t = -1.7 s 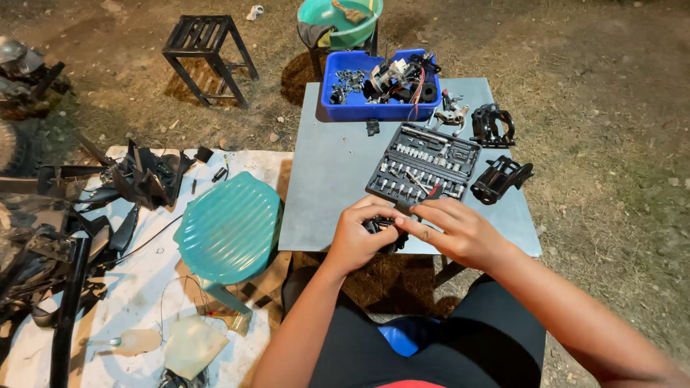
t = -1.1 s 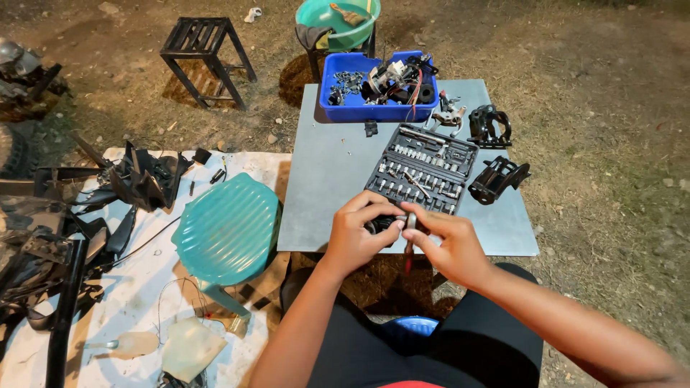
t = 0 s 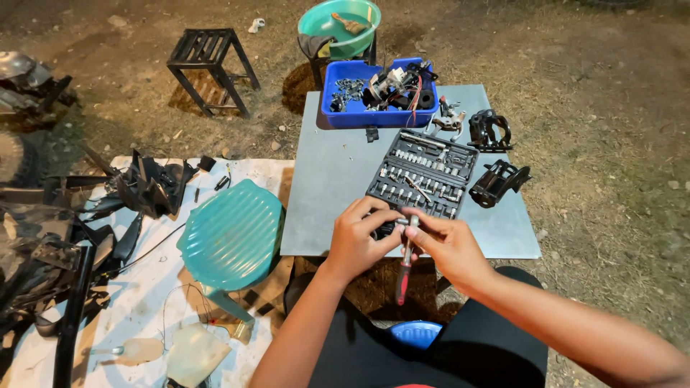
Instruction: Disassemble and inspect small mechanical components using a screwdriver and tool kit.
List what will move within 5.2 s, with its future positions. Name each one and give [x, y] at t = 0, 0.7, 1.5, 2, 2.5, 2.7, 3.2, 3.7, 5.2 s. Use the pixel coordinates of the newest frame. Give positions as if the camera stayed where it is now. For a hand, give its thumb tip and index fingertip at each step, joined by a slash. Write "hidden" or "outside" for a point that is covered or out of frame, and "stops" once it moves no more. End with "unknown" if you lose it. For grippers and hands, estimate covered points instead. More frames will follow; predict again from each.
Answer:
ratchet wrench with red and black handle: [406, 261] [408, 221] [411, 232] [407, 266] [416, 227] [408, 267] [410, 218] [403, 246] [408, 255]
left hand: [400, 229]/[397, 217] [397, 228]/[393, 217] [398, 234]/[395, 225] [399, 232]/[396, 223] [403, 229]/[400, 209] [401, 231]/[397, 221] [399, 223]/[391, 182] [395, 217]/[395, 206] [399, 221]/[397, 208]
right hand: [411, 232]/[401, 215] [413, 234]/[403, 204] [418, 237]/[413, 219] [413, 232]/[409, 236] [418, 237]/[416, 213] [417, 230]/[416, 235] [420, 223]/[411, 206] [406, 222]/[401, 217] [413, 218]/[403, 227]

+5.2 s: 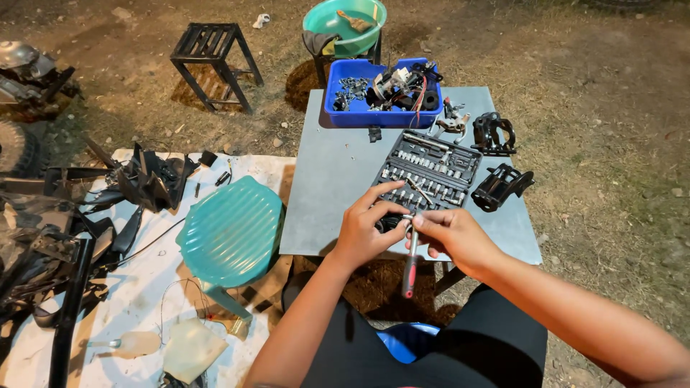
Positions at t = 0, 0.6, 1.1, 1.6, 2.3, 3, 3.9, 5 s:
ratchet wrench with red and black handle: [412, 258] [419, 256] [417, 223] [413, 243] [407, 242] [408, 239] [405, 242] [421, 246]
left hand: [404, 223]/[403, 211] [407, 225]/[398, 177] [407, 225]/[405, 213] [405, 217]/[401, 205] [399, 213]/[398, 196] [397, 213]/[394, 201] [396, 214]/[394, 204] [404, 220]/[401, 210]
right hand: [418, 221]/[407, 229] [422, 218]/[410, 228] [416, 233]/[412, 215] [414, 220]/[406, 216] [412, 210]/[399, 210] [412, 206]/[401, 212] [407, 214]/[399, 201] [416, 209]/[403, 203]

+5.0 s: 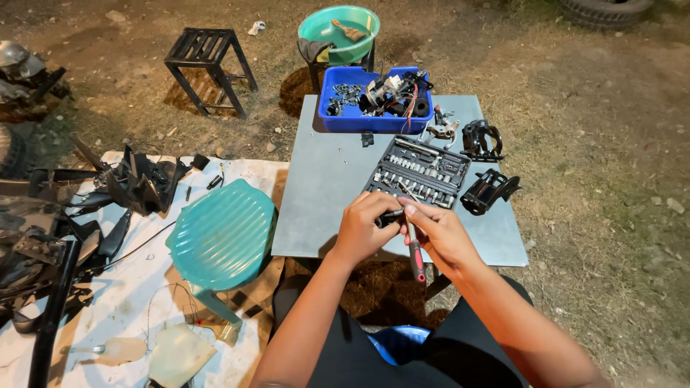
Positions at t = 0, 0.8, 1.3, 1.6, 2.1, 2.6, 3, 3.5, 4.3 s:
ratchet wrench with red and black handle: [414, 246] [419, 218] [416, 218] [414, 217] [410, 250] [410, 235] [407, 248] [419, 252] [416, 256]
right hand: [410, 210]/[397, 203] [415, 227]/[416, 207] [420, 226]/[415, 207] [414, 225]/[413, 204] [415, 216]/[405, 218] [409, 224]/[408, 206] [414, 220]/[409, 211] [419, 215]/[409, 221] [421, 219]/[410, 225]

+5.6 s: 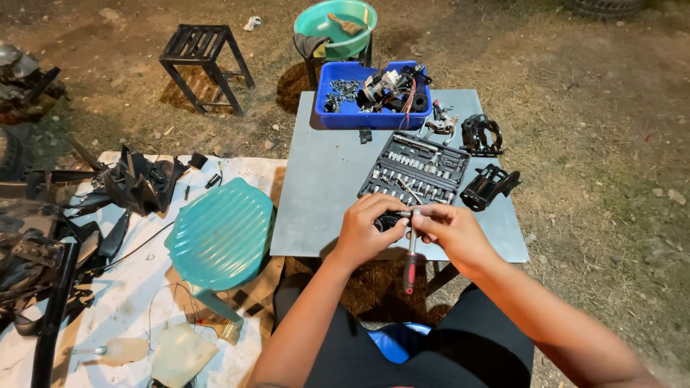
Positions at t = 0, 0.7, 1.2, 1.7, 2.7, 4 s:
ratchet wrench with red and black handle: [412, 253] [412, 251] [411, 215] [403, 237] [412, 205] [408, 219]
right hand: [417, 219]/[409, 214] [417, 214]/[408, 218] [414, 223]/[412, 205] [405, 224]/[403, 203] [412, 223]/[408, 208] [407, 230]/[408, 207]

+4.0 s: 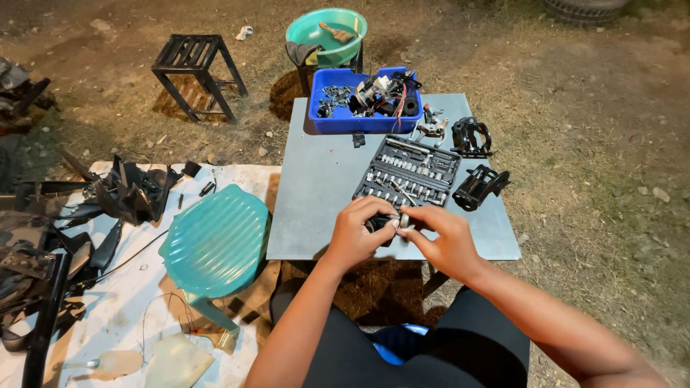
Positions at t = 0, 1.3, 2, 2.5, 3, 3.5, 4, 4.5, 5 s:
small black mechanical component: [378, 224] [382, 223] [384, 223] [383, 225] [386, 228] [388, 227] [380, 229] [329, 215] [327, 212]
ratchet wrench with red and black handle: [404, 221] [404, 255] [404, 255] [404, 251] [411, 225] [414, 225] [401, 255] [398, 228] [356, 218]
left hand: [393, 224]/[390, 215] [398, 224]/[393, 215] [400, 225]/[396, 214] [398, 227]/[394, 217] [401, 229]/[399, 218] [401, 230]/[398, 211] [396, 230]/[390, 213] [311, 206]/[319, 204] [327, 208]/[315, 203]
right hand: [404, 232]/[403, 209] [410, 218]/[405, 223] [411, 222]/[407, 219] [409, 229]/[402, 220] [412, 234]/[410, 215] [414, 235]/[408, 214] [406, 231]/[401, 214] [395, 205]/[385, 209] [363, 222]/[357, 204]

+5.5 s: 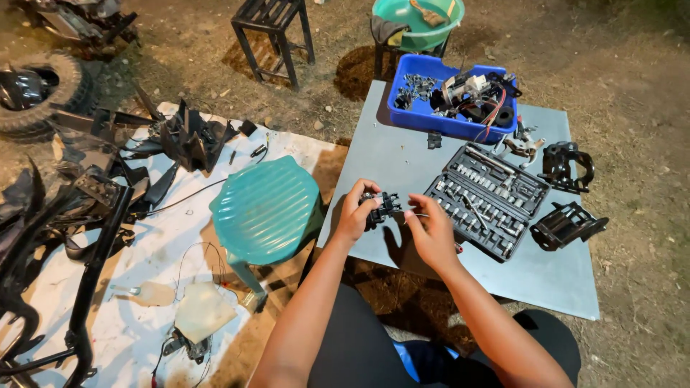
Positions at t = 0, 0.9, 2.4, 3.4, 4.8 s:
small black mechanical component: [379, 208] [381, 210] [361, 183] [372, 183] [369, 182]
ratchet wrench with red and black handle: [440, 237] [426, 234] stops
tiny metal nut: [408, 162] [408, 162] [400, 163] [385, 181] hidden
left hand: [376, 201]/[376, 193] [391, 207]/[389, 197] [369, 176]/[365, 182] [379, 180]/[372, 185] [376, 175]/[368, 187]
right hand: [408, 212]/[410, 197] [393, 208]/[388, 199] [402, 165]/[401, 160] [390, 188]/[388, 176] [403, 164]/[399, 158]

